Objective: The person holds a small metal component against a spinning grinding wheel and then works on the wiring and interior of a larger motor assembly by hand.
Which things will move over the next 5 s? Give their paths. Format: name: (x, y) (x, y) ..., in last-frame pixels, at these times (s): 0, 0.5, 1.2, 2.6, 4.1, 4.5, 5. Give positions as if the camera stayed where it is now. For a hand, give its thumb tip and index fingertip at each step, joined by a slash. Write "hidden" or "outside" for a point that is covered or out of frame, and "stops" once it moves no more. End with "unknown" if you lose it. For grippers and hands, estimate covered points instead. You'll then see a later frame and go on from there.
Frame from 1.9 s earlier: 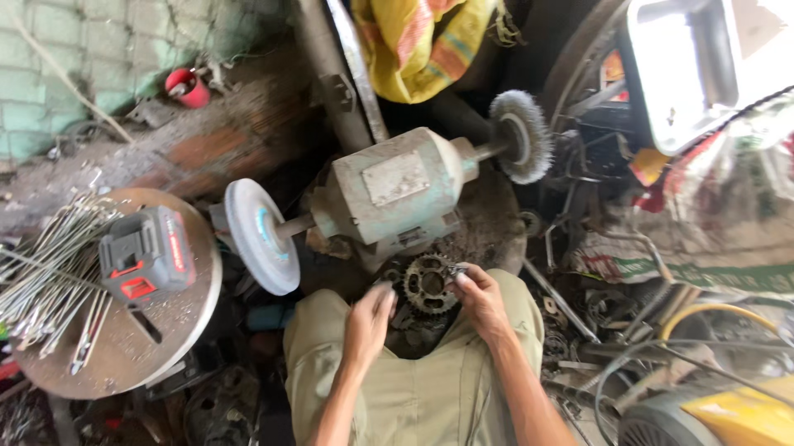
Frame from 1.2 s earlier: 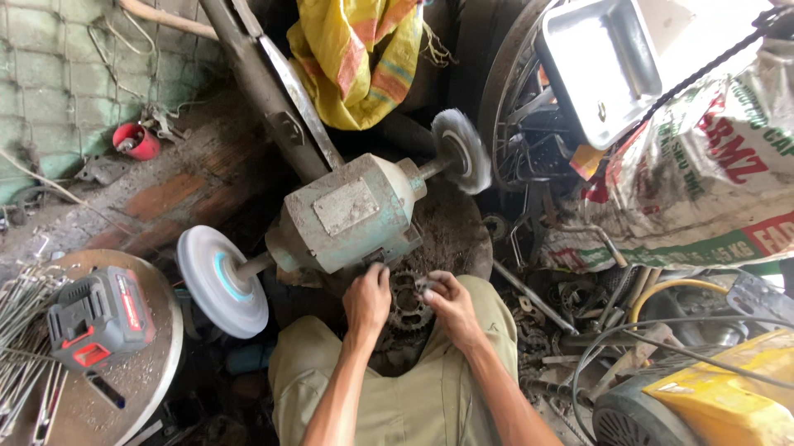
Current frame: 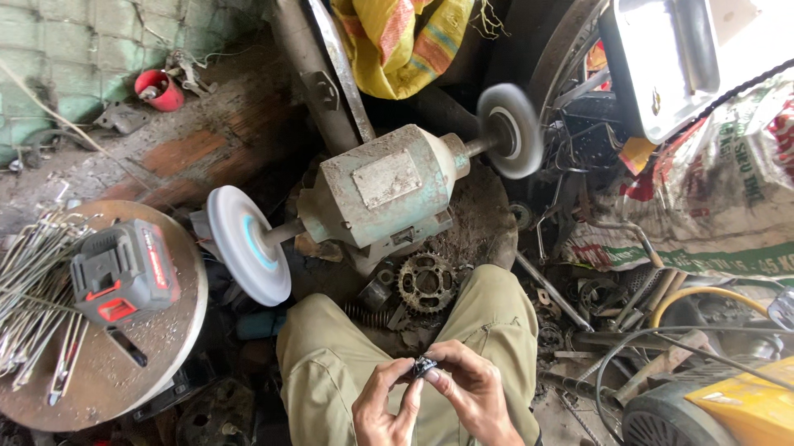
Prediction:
small black socket component: (423, 367) (422, 359) (452, 347) (442, 358) (411, 349) (395, 374) (425, 394)
dark gray housing assembly with wires: (217, 415) (217, 415) (217, 415) (217, 437) (414, 436) stops
left hand: (419, 379)/(414, 363) (411, 366)/(415, 353) (216, 438)/outside outside (350, 414)/(339, 398) (394, 395)/(385, 363) (431, 406)/(419, 381)
right hand: (428, 376)/(424, 360) (440, 377)/(437, 350) (463, 352)/(457, 333) (452, 364)/(442, 343) (419, 362)/(409, 339) (408, 376)/(401, 364) (431, 417)/(437, 410)

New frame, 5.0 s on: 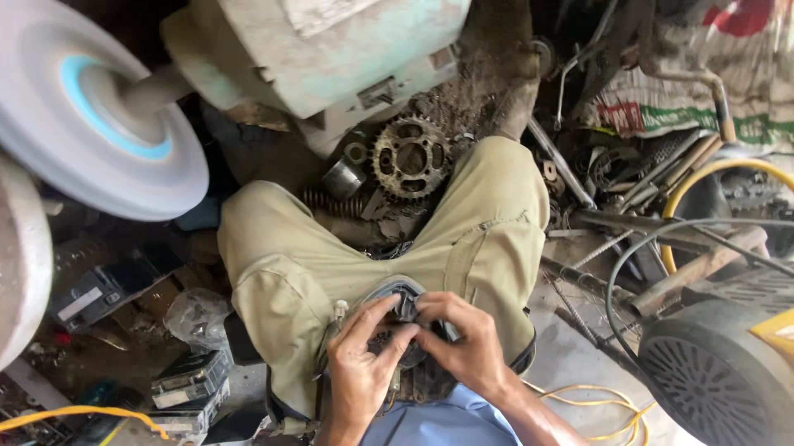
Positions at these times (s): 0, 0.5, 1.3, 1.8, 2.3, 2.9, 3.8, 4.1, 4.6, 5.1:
small black socket component: (406, 308) (418, 332) (410, 347) (413, 340) (411, 340) (413, 344) (420, 331) (414, 338) stops
left hand: (413, 324)/(398, 297) (427, 345)/(414, 329) (407, 364)/(401, 336) (412, 355)/(401, 338) (369, 359)/(352, 328) (362, 362)/(352, 334) stops
right hand: (412, 332)/(420, 325) (432, 302)/(424, 274) (419, 351)/(408, 331) (419, 360)/(411, 321) (412, 362)/(406, 327) (417, 368)/(408, 331) (422, 349)/(422, 318) (412, 360)/(412, 326) stops

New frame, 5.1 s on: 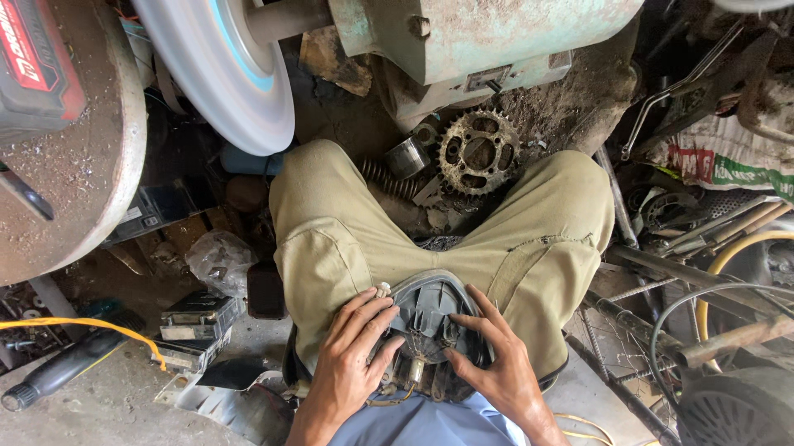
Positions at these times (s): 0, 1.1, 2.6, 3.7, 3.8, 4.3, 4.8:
small black socket component: (450, 332) (450, 329) (394, 246) (357, 253) (348, 236) (305, 183) (309, 186)
dark gray housing assembly with wires: (427, 333) (427, 332) (401, 318) stops
left hand: (402, 337)/(399, 309) (402, 336)/(398, 307) (313, 269)/(323, 254) (343, 259)/(339, 232) (337, 251)/(329, 222) (306, 207)/(300, 178) (301, 200)/(300, 177)
right hand: (446, 353)/(449, 320) (446, 351)/(450, 319) (385, 251)/(405, 256) (372, 255)/(356, 235) (364, 245)/(349, 223) (323, 190)/(321, 183) (313, 198)/(315, 172)

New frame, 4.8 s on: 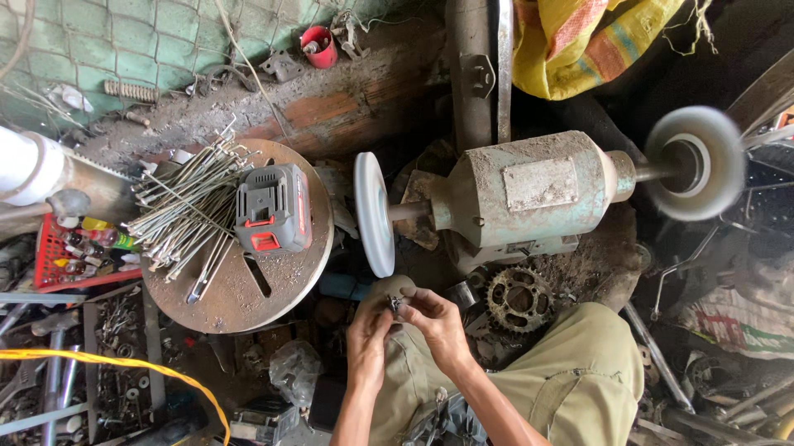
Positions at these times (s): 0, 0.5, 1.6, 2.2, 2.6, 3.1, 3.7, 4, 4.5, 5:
small black socket component: (396, 302) (393, 292) (388, 280) stops
left hand: (388, 312)/(388, 297) (389, 301)/(398, 298) (385, 287)/(392, 289) stops
right hand: (400, 309)/(401, 294) (397, 300)/(402, 289) (388, 286)/(393, 278) stops

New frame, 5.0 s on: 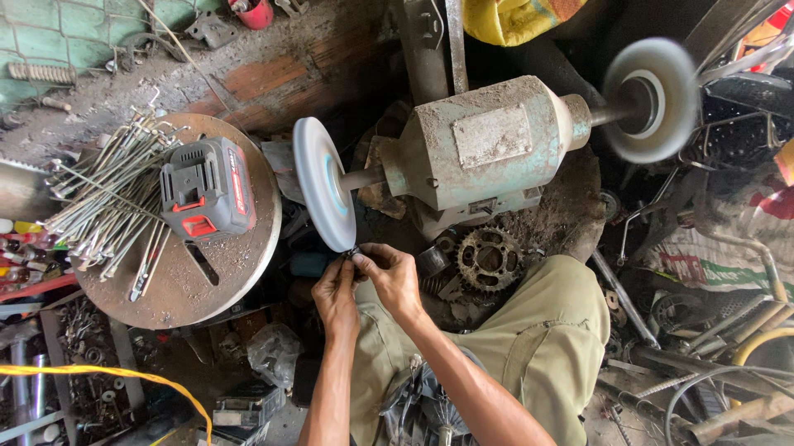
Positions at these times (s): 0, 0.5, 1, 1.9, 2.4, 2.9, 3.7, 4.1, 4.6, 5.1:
small black socket component: (351, 253) (356, 249) (355, 283) (473, 387) (475, 385) (480, 383) (478, 388) stops
dark gray housing assembly with wires: (428, 396) (428, 396) (428, 396) (437, 390) (457, 384) (466, 383) stops
left hand: (350, 260)/(355, 257) (354, 259)/(360, 256) (350, 295)/(359, 306) (394, 382)/(388, 368) (427, 380)/(425, 361) (435, 385)/(433, 368) stops
right hand: (350, 257)/(357, 248) (354, 255)/(361, 247) (361, 286)/(364, 273) (474, 408)/(470, 384) (475, 406)/(475, 387) (481, 408)/(477, 386) (478, 411)/(476, 389) stops

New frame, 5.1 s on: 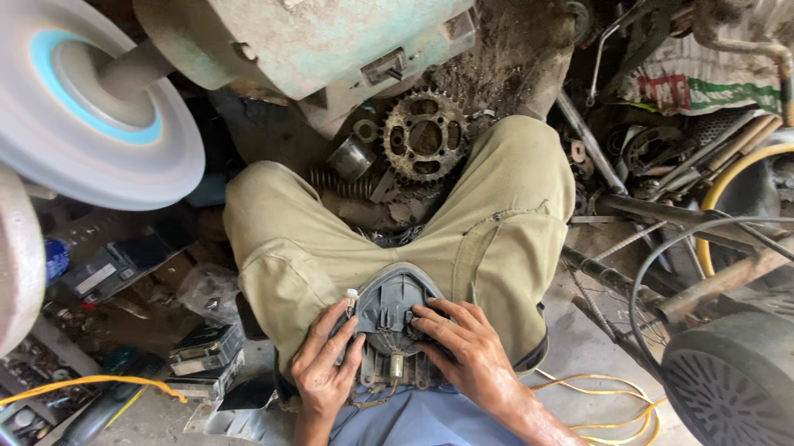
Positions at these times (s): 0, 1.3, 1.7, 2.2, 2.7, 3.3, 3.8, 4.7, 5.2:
left hand: (361, 333)/(356, 319) (402, 341)/(393, 316) (367, 338)/(361, 321) (412, 338)/(408, 317) (419, 333)/(414, 321) (421, 334)/(418, 320) (420, 329)/(417, 313) (418, 335)/(419, 318) (419, 333)/(407, 306)
right hand: (417, 344)/(415, 322) (419, 338)/(407, 314) (417, 337)/(409, 313) (420, 338)/(411, 314) (432, 347)/(422, 297) (446, 343)/(444, 300) (446, 340)/(443, 298) (444, 341)/(441, 296) (432, 346)/(434, 306)

